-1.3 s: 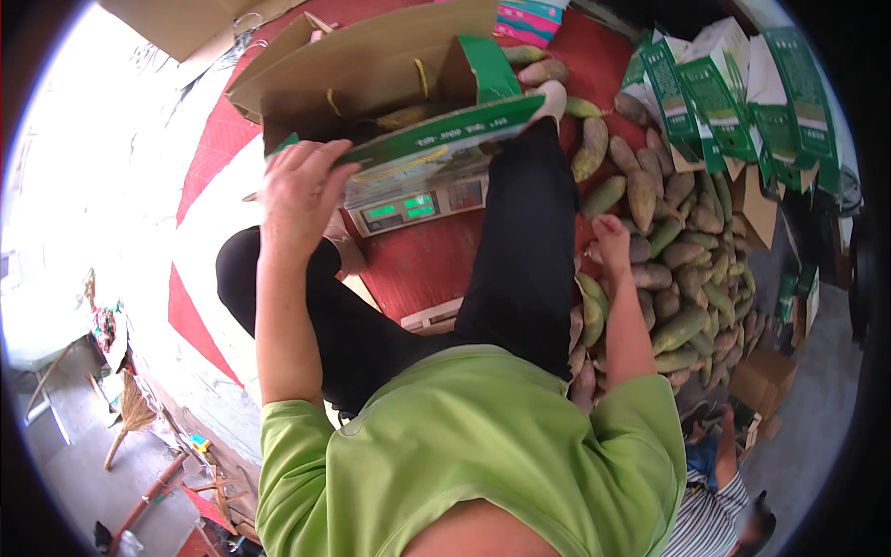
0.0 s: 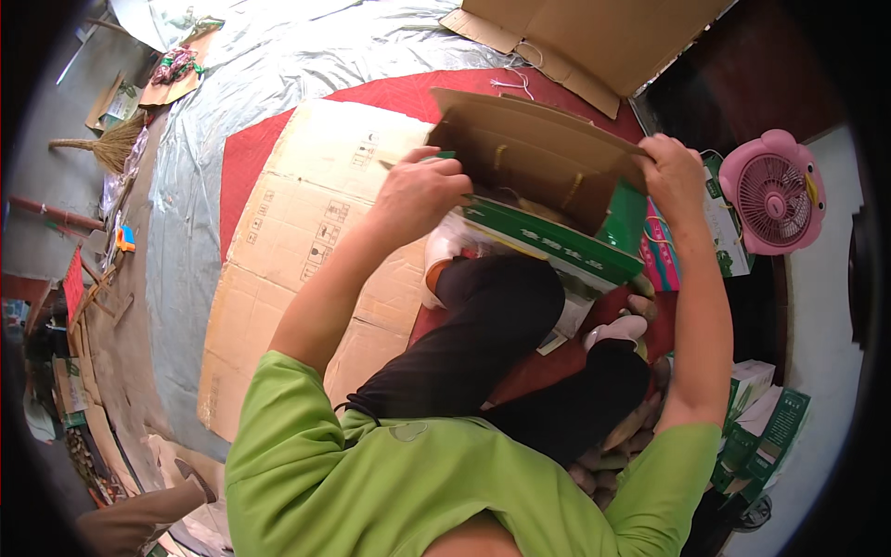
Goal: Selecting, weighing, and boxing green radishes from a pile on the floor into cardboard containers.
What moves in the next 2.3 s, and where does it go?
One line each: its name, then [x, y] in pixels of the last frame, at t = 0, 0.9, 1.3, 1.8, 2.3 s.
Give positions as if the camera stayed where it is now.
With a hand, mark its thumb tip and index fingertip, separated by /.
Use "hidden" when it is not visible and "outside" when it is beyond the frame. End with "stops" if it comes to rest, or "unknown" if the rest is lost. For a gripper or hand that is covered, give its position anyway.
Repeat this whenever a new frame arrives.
open green cardboard box with radishes: [540, 188] [263, 287] [342, 321] hidden hidden
left hand: [463, 198]/[458, 195] [201, 272]/[205, 270] [331, 267]/[341, 259] [555, 322]/[562, 323] [588, 343]/[592, 342]
right hand: [641, 154]/[644, 154] [293, 245]/[303, 234] [574, 230]/[573, 223] [728, 473]/[727, 472] [752, 498]/[746, 488]

